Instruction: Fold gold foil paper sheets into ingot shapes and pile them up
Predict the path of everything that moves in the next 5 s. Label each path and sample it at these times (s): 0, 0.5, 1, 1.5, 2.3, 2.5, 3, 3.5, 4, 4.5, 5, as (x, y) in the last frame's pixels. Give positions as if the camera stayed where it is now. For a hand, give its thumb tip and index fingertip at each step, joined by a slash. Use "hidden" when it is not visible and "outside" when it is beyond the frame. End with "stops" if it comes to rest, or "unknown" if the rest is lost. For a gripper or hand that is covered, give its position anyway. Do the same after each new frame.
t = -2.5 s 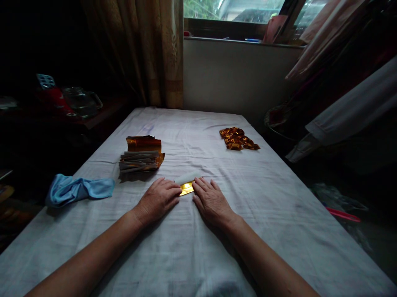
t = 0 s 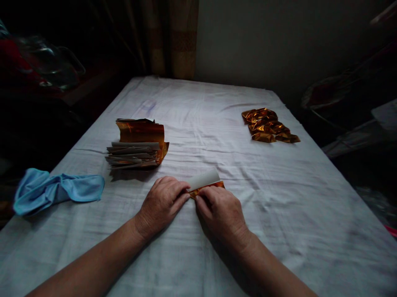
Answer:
left hand: (188, 193)/(188, 191) (188, 191)/(189, 190) (186, 191)/(188, 190) (187, 191)/(189, 188) (183, 189)/(188, 189) (182, 189)/(188, 190) (190, 191)/(188, 190) (194, 194)/(193, 196) (196, 195)/(195, 201) (189, 198)/(192, 197) (201, 200)/(192, 195)
right hand: (199, 196)/(199, 201) (200, 193)/(200, 200) (201, 192)/(201, 197) (195, 193)/(200, 196) (204, 200)/(203, 206) (204, 200)/(202, 207) (204, 200)/(195, 198) (218, 200)/(209, 195) (220, 205)/(211, 201) (215, 206)/(209, 204) (214, 205)/(211, 204)

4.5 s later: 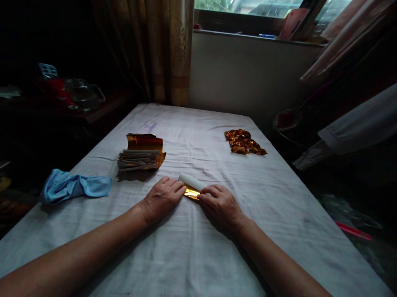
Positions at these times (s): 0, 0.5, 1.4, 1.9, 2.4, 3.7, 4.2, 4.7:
left hand: (181, 194)/(183, 194) (191, 197)/(183, 193) (190, 194)/(186, 194) (191, 194)/(186, 194) (191, 194)/(186, 193) (185, 195)/(186, 192) (177, 193)/(183, 189) (178, 196)/(183, 191)
right hand: (200, 199)/(196, 199) (200, 198)/(198, 199) (200, 191)/(203, 197) (200, 191)/(203, 196) (199, 193)/(201, 194) (201, 201)/(195, 190) stops

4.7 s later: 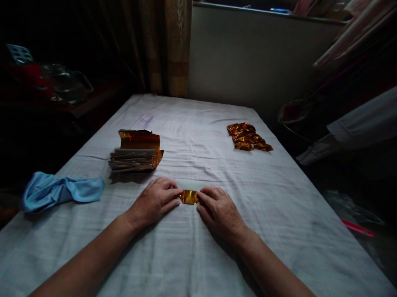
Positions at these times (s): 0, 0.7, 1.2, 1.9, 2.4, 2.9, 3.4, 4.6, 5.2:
gold foil paper sheet: (189, 197) (189, 196) (190, 190) (192, 188) (191, 189) (191, 187) (195, 188) (191, 198) (192, 206)
left hand: (178, 199)/(183, 193) (183, 195)/(181, 193) (180, 190)/(180, 190) (183, 192)/(187, 191) (178, 203)/(186, 192) (166, 205)/(172, 195) (189, 215)/(191, 190) (182, 196)/(183, 195) (190, 221)/(194, 200)
right hand: (199, 204)/(195, 195) (198, 198)/(196, 197) (200, 190)/(199, 192) (202, 188)/(198, 186) (193, 208)/(193, 186) (199, 206)/(200, 185) (199, 206)/(201, 185) (211, 200)/(207, 188) (206, 199)/(205, 186)

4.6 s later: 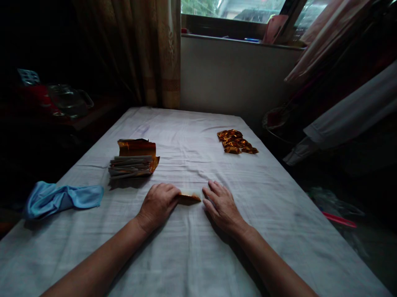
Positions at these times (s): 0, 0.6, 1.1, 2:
gold foil paper sheet: (186, 199) (187, 205) (186, 204) (185, 191)
left hand: (178, 198)/(178, 197) (186, 220)/(189, 200) (187, 221)/(193, 205) (179, 203)/(184, 202)
right hand: (205, 200)/(201, 190) (200, 200)/(200, 188) (207, 196)/(197, 190) (205, 199)/(191, 186)

